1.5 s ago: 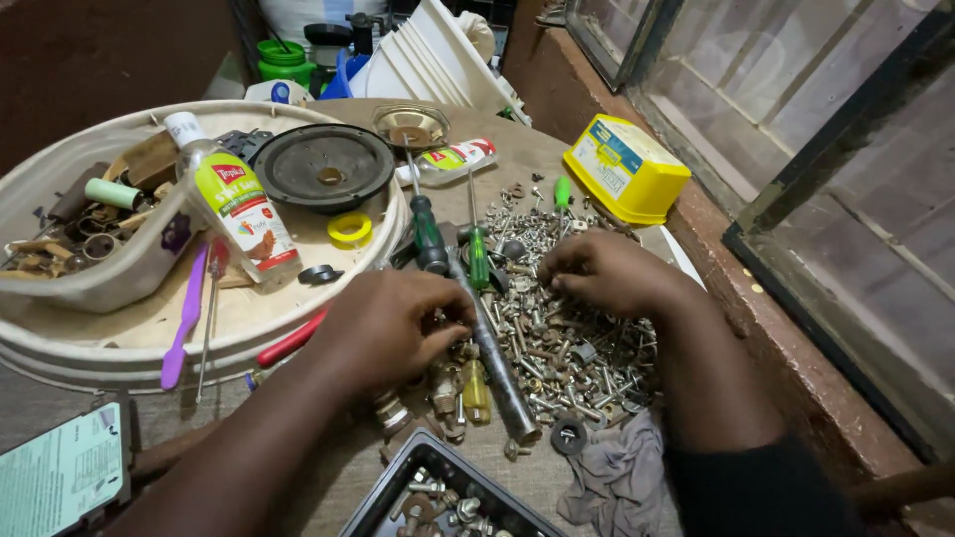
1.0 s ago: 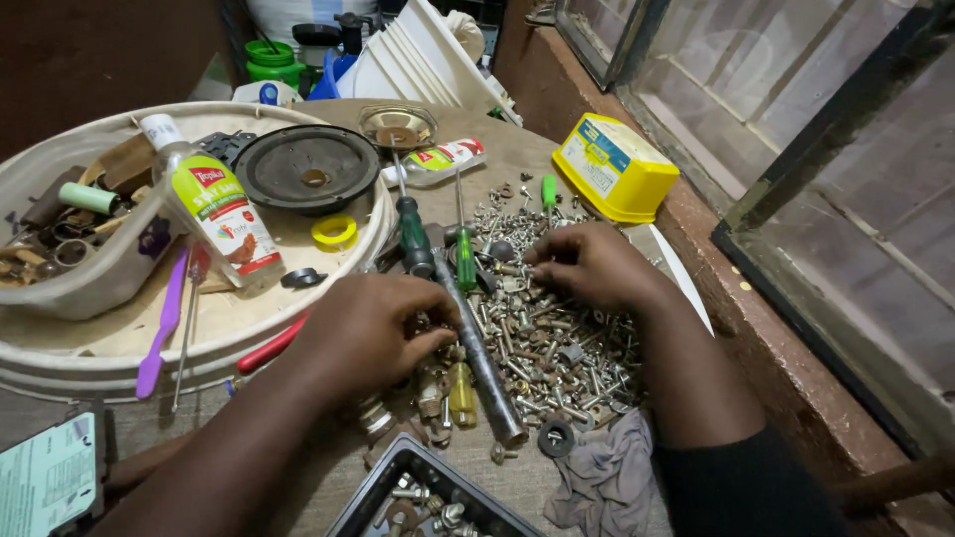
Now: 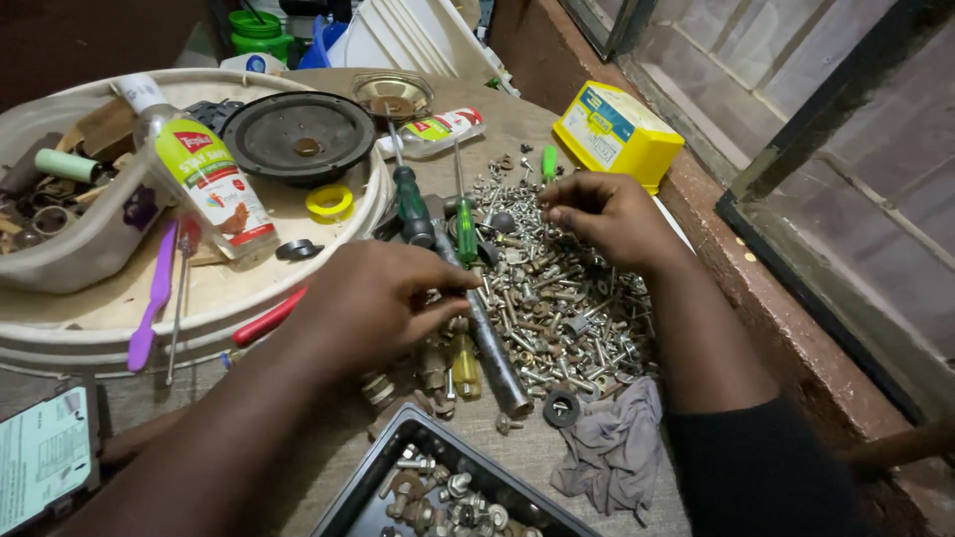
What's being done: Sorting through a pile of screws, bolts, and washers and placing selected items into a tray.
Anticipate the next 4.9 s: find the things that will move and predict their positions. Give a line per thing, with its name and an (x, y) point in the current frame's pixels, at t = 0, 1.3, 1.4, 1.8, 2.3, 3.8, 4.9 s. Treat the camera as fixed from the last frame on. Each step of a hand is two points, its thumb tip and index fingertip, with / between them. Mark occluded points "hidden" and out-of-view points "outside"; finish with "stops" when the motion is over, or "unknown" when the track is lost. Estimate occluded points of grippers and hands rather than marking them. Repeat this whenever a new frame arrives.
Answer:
small metal screw: hidden hidden hidden (513, 260) (458, 257) (463, 258) (491, 242)
left hand: (465, 308)/(477, 288) (463, 294)/(468, 268) (466, 297)/(471, 271) (459, 294)/(467, 270) (456, 277)/(460, 264) (460, 266)/(460, 263) (466, 331)/(470, 324)
right hand: (547, 215)/(539, 196) (525, 270)/(532, 264) (528, 274)/(526, 268) (521, 269)/(519, 256) (466, 266)/(465, 262) (468, 253)/(466, 267) (500, 245)/(501, 239)

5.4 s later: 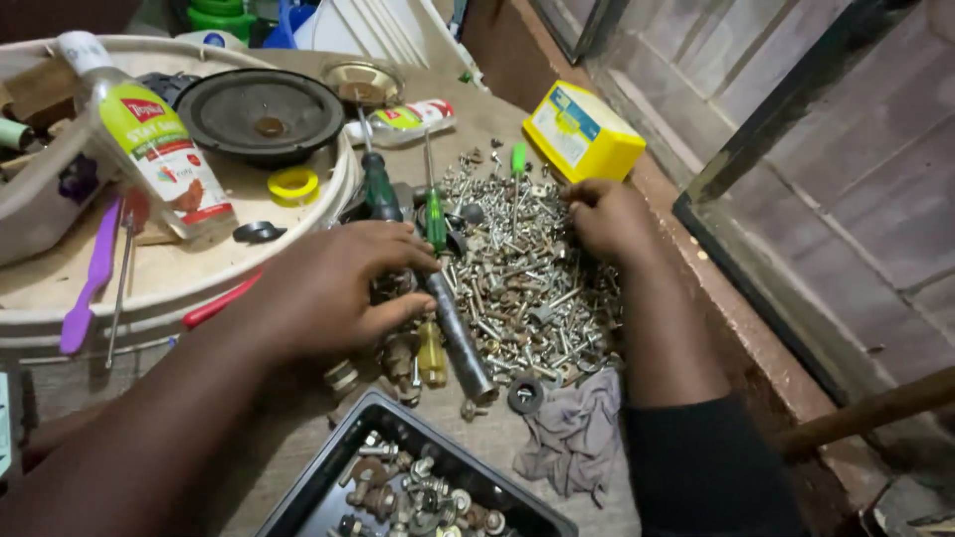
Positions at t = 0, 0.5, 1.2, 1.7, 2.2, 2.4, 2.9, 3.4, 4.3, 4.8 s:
left hand: (428, 306)/(437, 273) (427, 308)/(429, 284) (423, 316)/(427, 289) (423, 312)/(428, 285) (422, 311)/(426, 280) (425, 310)/(430, 278) (423, 310)/(426, 280) (422, 312)/(424, 279) (424, 311)/(435, 243) (417, 313)/(432, 254)
right hand: (577, 209)/(562, 199) (520, 228)/(510, 223) (521, 203)/(516, 192) (521, 186)/(518, 195) (565, 160)/(565, 161) (570, 161)/(578, 156) (525, 217)/(512, 198) (528, 234)/(501, 213) (577, 194)/(570, 185) (522, 230)/(526, 224)

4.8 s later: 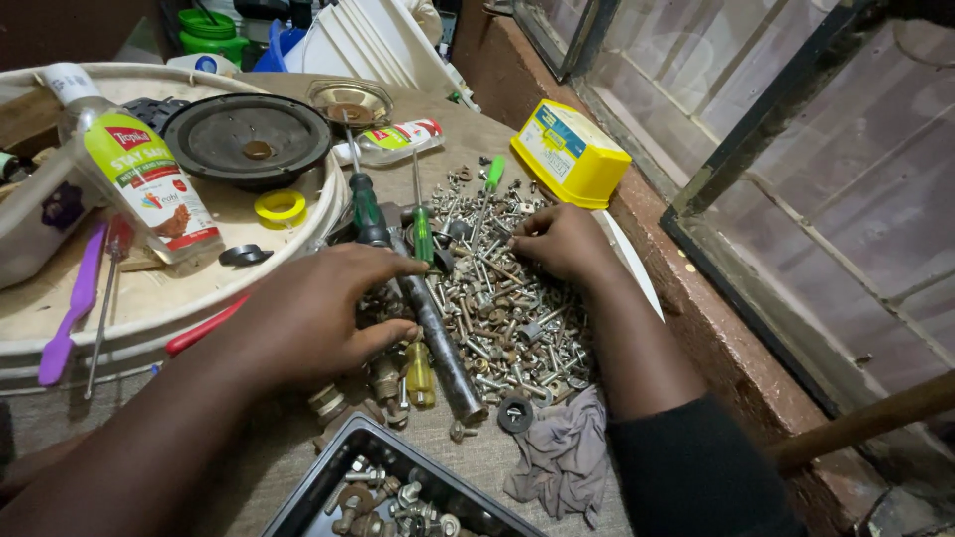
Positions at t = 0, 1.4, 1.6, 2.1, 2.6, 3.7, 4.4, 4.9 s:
left hand: (407, 331)/(421, 272) (426, 323)/(432, 236) (422, 312)/(440, 258) (412, 350)/(428, 314) (435, 363)/(465, 318) stops
right hand: (512, 246)/(516, 239) (531, 185)/(534, 184) (586, 181)/(587, 184) (526, 240)/(519, 239) (543, 215)/(528, 201) (530, 226)/(525, 209) (522, 263)/(511, 246) (510, 259)/(507, 246)

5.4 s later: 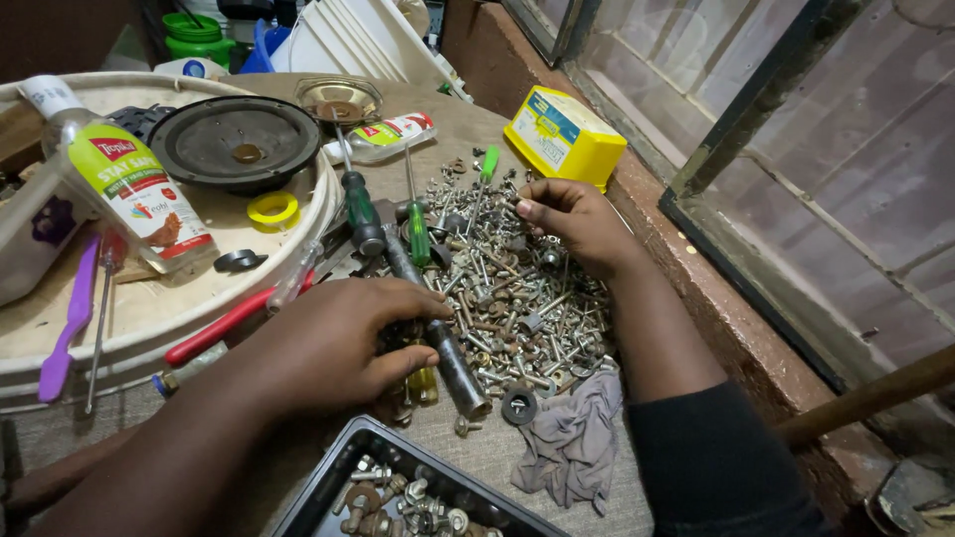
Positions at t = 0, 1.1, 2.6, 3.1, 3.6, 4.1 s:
short steel bolt: (521, 198) (425, 245) (423, 239) (424, 236) (431, 236) (430, 248)
left hand: (436, 357)/(452, 314) (435, 283)/(435, 261) (426, 266)/(416, 240) (417, 267)/(420, 241) (418, 265)/(427, 229) (409, 257)/(402, 239)
right hand: (520, 211)/(516, 206) (431, 247)/(433, 255) (435, 249)/(432, 264) (435, 242)/(433, 260) (436, 250)/(424, 252) (437, 262)/(430, 274)

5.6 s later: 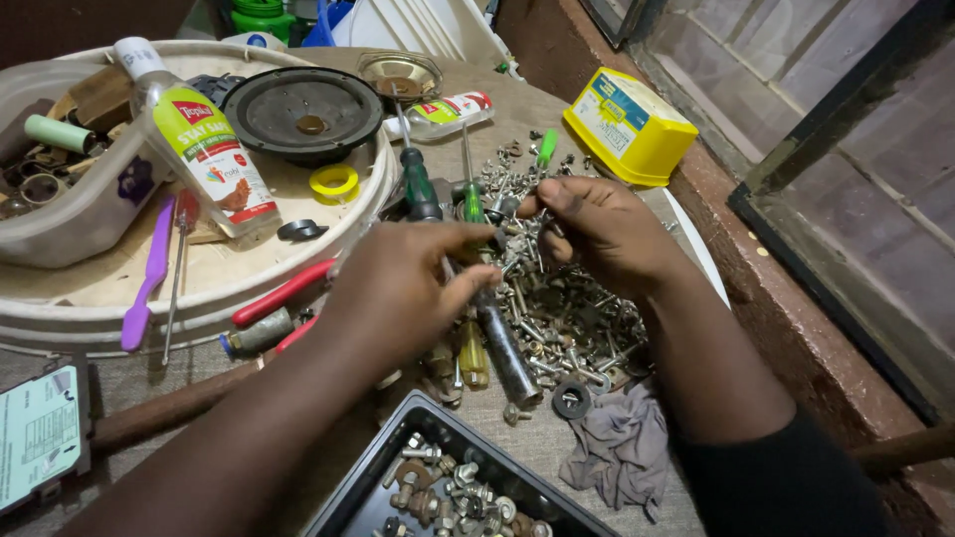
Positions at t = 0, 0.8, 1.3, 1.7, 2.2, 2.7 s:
left hand: (502, 276)/(499, 234) (492, 266)/(490, 257) (510, 287)/(515, 244) (502, 303)/(505, 274) stops
right hand: (546, 188)/(520, 213) (552, 234)/(556, 247) (649, 182)/(652, 191) (602, 282)/(624, 277) (631, 186)/(636, 183) (664, 179)/(654, 166)

